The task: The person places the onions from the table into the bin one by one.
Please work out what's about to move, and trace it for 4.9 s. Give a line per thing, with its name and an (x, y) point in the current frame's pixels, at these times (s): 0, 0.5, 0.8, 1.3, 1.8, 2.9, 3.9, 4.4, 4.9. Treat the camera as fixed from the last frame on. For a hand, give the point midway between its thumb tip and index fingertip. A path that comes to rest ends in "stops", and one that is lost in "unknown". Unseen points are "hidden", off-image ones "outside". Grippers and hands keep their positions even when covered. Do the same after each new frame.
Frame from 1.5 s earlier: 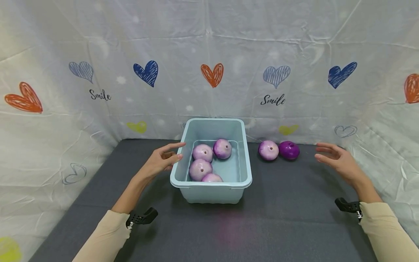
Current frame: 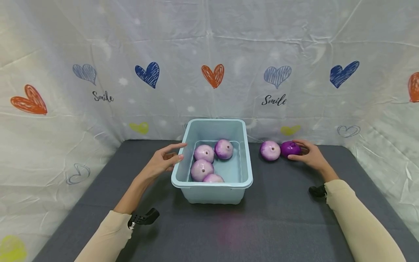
dark purple onion: (291, 150) (291, 150) (294, 149) (297, 150) (297, 150) (275, 141) (252, 137) (241, 135) (228, 168)
right hand: (276, 148) (276, 147) (280, 146) (285, 146) (283, 146) (264, 138) (242, 134) (231, 132) (229, 131)

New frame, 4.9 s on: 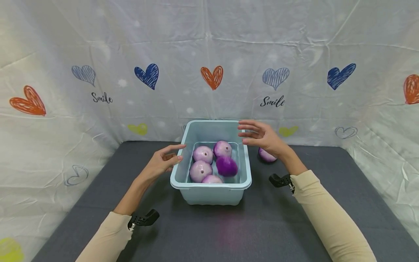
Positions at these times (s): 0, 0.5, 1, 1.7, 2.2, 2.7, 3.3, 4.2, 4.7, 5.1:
pale purple onion: (267, 154) (267, 154) (267, 154) (268, 152) (266, 152) (267, 153) (275, 152) (278, 149) (275, 147) (268, 142)
right hand: (228, 132) (245, 136) (261, 140) (255, 150) (253, 150) (252, 151) (260, 150) (264, 146) (263, 145) (256, 140)

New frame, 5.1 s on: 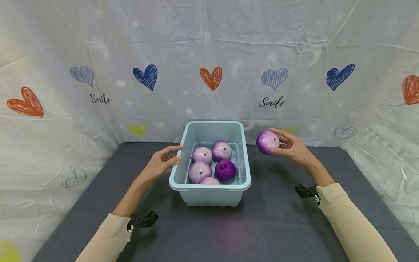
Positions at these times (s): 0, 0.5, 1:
pale purple onion: (268, 143) (252, 133) (236, 133)
right hand: (255, 140) (240, 131) (225, 131)

